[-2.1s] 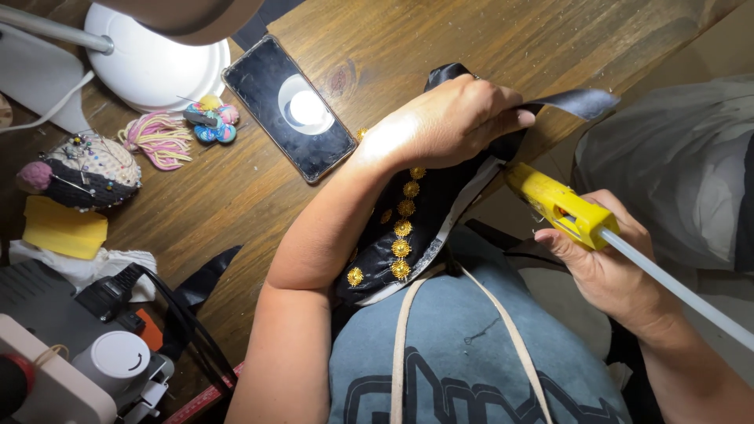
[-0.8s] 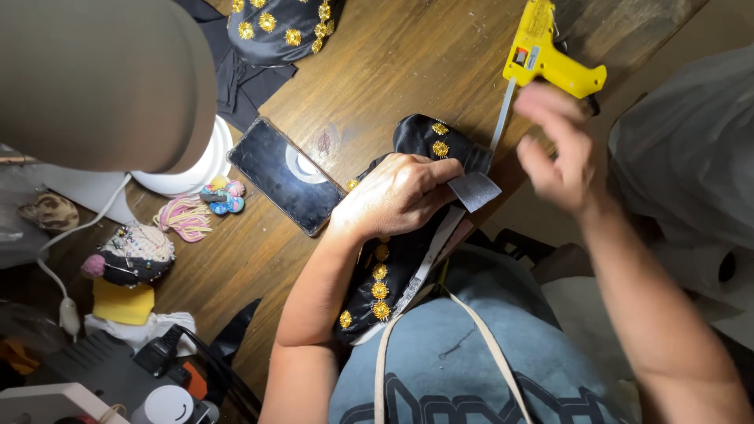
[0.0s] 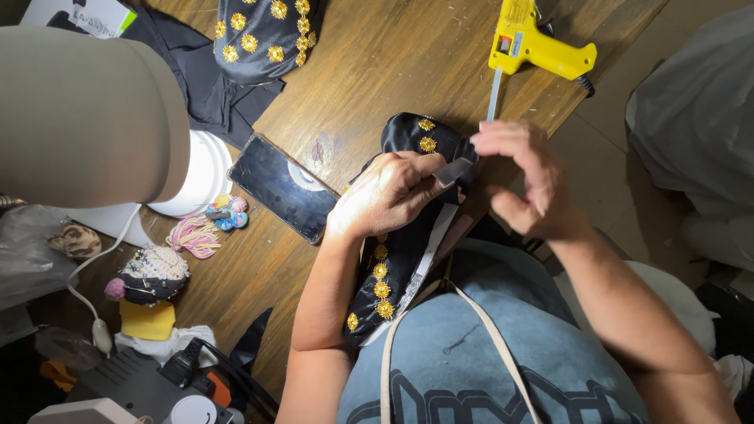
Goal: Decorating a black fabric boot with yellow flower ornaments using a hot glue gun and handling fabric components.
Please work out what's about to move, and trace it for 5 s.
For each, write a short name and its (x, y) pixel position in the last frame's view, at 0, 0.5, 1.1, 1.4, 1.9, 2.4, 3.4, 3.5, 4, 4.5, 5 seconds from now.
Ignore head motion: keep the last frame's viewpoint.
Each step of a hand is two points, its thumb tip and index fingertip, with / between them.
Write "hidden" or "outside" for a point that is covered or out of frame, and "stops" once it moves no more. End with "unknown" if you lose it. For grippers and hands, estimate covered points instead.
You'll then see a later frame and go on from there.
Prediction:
yellow hot glue gun: (523, 38) (523, 38) (523, 38) (523, 38) (541, 30) (549, 219) (521, 195) (523, 191) (519, 228) (529, 205) (526, 205)
black fabric boot with yellow flowers: (405, 233) (408, 234) (410, 202) (406, 202) (388, 240) (386, 234) (412, 208) (411, 209) (415, 207) (420, 205) (422, 203)
black satin ribbon: (455, 172) (462, 180) (454, 213) (453, 203) (439, 194) (444, 158) (452, 122) (454, 122) (457, 126) (462, 120) (463, 120)
left hand: (448, 184)/(436, 188) (460, 199)/(446, 202) (433, 243)/(448, 231) (441, 245)/(451, 233) (440, 180)/(449, 178) (453, 148)/(427, 152) (459, 100)/(442, 115) (459, 101)/(441, 114) (464, 101)/(454, 114) (471, 96)/(456, 111) (473, 94)/(458, 109)
right hand: (487, 185)/(476, 151) (465, 237)/(465, 197) (451, 237)/(451, 191) (523, 147)/(535, 104) (553, 68)/(563, 24) (553, 244)/(544, 249) (519, 224)/(521, 215) (522, 221)/(525, 217) (522, 254)/(534, 255) (526, 237)/(533, 226) (537, 238)/(538, 231)

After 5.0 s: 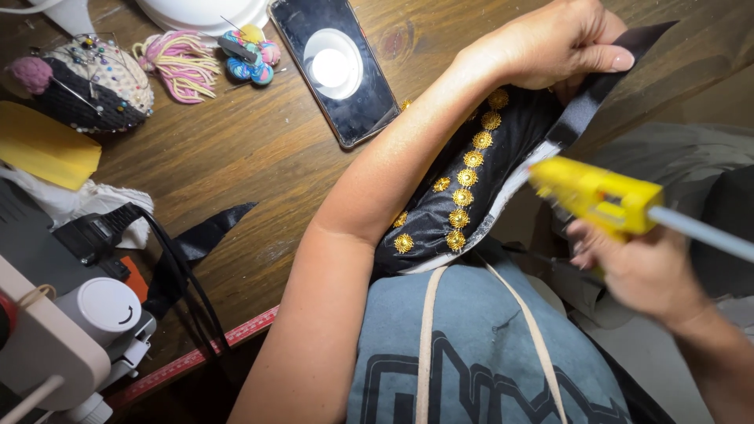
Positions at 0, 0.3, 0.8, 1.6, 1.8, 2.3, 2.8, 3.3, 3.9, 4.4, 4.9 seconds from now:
yellow hot glue gun: (601, 197) (604, 195) (600, 191) (620, 195) (628, 188) (657, 211) (634, 43) (683, 47) stops
black fabric boot with yellow flowers: (490, 155) (491, 157) (490, 154) (490, 156) (489, 156) (474, 166) (495, 144) (505, 135) (509, 133) (510, 138) (505, 142)
black satin ribbon: (597, 87) (598, 89) (598, 85) (596, 90) (594, 89) (586, 124) (539, 169) (542, 165) (537, 167) (533, 175) (531, 178)
left hand: (630, 65)/(599, 74) (634, 66)/(603, 76) (632, 63)/(600, 72) (630, 64)/(591, 74) (629, 62)/(593, 72) (608, 124)/(564, 112) (512, 188)/(511, 192) (524, 186)/(506, 195) (509, 199)/(501, 203) (506, 199)/(502, 205) (499, 210)/(497, 212)
right hand: (584, 231)/(580, 226) (579, 224)/(579, 220) (599, 221)/(569, 202) (606, 221)/(596, 214) (609, 211)/(602, 216) (634, 226)/(614, 223) (626, 83)/(655, 36) (583, 155)/(581, 119) (546, 185)/(544, 143) (533, 193)/(542, 148) (518, 226)/(541, 189)

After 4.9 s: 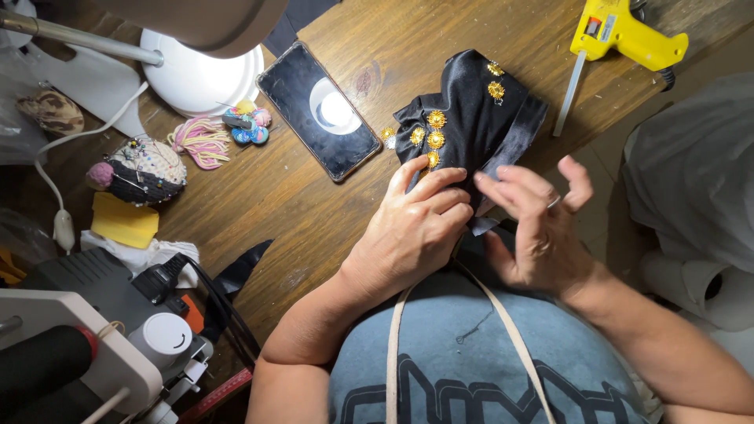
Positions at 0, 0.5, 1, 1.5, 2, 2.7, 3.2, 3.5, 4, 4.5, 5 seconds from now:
yellow hot glue gun: (614, 25) (614, 25) (614, 25) (614, 25) (614, 25) (697, 170) (534, 239) (526, 249) (535, 252) (513, 281) (520, 278)
black fabric boot with yellow flowers: (457, 153) (456, 154) (457, 154) (463, 156) (458, 167) (443, 194) stops
black satin ribbon: (489, 183) (485, 178) (484, 185) (486, 185) (479, 200) (476, 192) (481, 190) (474, 198) stops
left hand: (463, 218)/(463, 220) (476, 218)/(462, 216) (462, 220)/(464, 216) (457, 232)/(452, 226) (437, 242)/(444, 244) (467, 188)/(478, 183) (473, 183)/(485, 181) (473, 185)/(479, 182) stops
right hand: (485, 231)/(501, 192) (481, 242)/(486, 198) (506, 218)/(502, 185) (481, 244)/(490, 209) (612, 110)/(631, 79) (693, 146)/(675, 174) (540, 264)/(519, 238) (535, 266)/(513, 254) (539, 268)/(526, 273) (526, 297)/(508, 284) (541, 295)/(515, 271)

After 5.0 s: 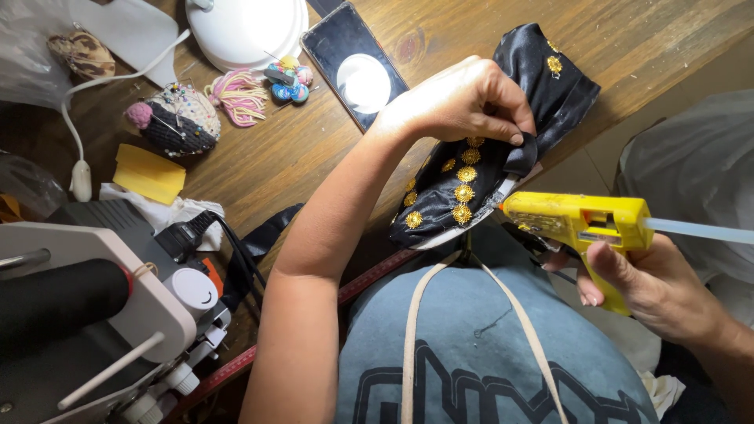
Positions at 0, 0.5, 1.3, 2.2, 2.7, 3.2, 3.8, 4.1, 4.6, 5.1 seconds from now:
yellow hot glue gun: (582, 221) (585, 222) (587, 212) (632, 230) (707, 107) outside (642, 2) stops
black fabric boot with yellow flowers: (494, 151) (494, 152) (493, 151) (504, 131) (507, 129) (510, 129) (494, 131) (484, 136) (478, 135) (473, 132)
black satin ribbon: (522, 157) (523, 158) (521, 156) (522, 161) (521, 168) (523, 163) (512, 159) (499, 168) (490, 165) (485, 172)
left hand: (521, 143)/(527, 140) (520, 142)/(526, 140) (519, 141)/(525, 139) (507, 189)/(500, 194) (489, 194)/(481, 203) (484, 190)/(481, 203) (467, 213)/(472, 194) (442, 237)/(412, 171) (442, 229)/(411, 183) (444, 230)/(408, 181)
right hand: (593, 247)/(555, 234) (591, 248)/(570, 263) (610, 239)/(561, 215) (630, 262)/(596, 229) (662, 154)/(668, 132) (653, 34)/outside (506, 222)/(489, 184) (495, 230)/(479, 191) (488, 218)/(476, 189) (459, 213)/(460, 175)

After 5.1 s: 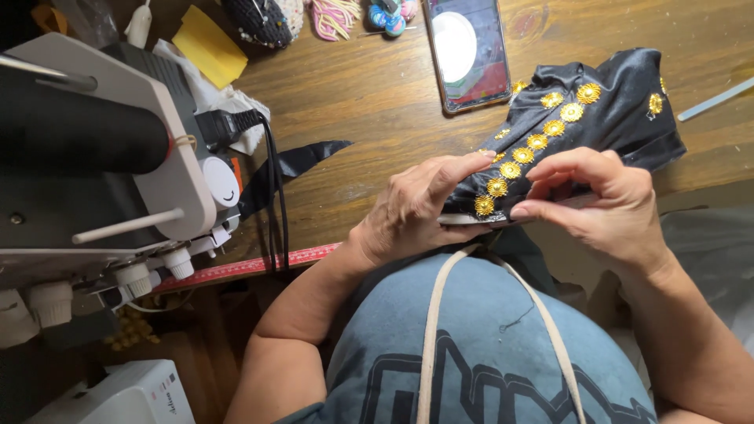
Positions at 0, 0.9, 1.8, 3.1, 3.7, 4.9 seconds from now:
black fabric boot with yellow flowers: (563, 139) (562, 140) (563, 137) (640, 108) (633, 109) (633, 109)
left hand: (492, 225)/(485, 162) (502, 225)/(483, 164) (499, 224)/(502, 196) (483, 168)/(516, 143) (625, 279)/(650, 241) (408, 321)/(403, 312)
right hand: (514, 215)/(534, 177) (529, 242)/(552, 220) (541, 253)/(567, 225) outside (635, 267)/(653, 241) (742, 240)/(737, 249)

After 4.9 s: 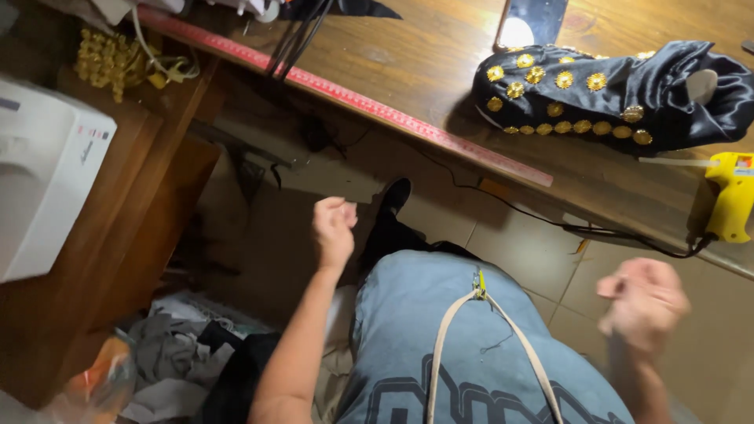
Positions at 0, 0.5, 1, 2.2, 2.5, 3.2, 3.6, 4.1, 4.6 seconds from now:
left hand: (338, 212)/(339, 202) (482, 254)/(467, 245) (482, 254)/(485, 245) (490, 140)/(467, 54) (507, 128)/(528, 39) (480, 96)/(483, 100) (467, 65)/(457, 62) (538, 70)/(552, 39) (544, 70)/(563, 48)
right hand: (631, 270)/(624, 272) (484, 238)/(463, 259) (483, 254)/(477, 248) (593, 254)/(590, 258) (593, 242)/(598, 236) (607, 193)/(616, 190) (596, 245)/(589, 245) (575, 225)/(590, 221) (562, 194)/(580, 186)

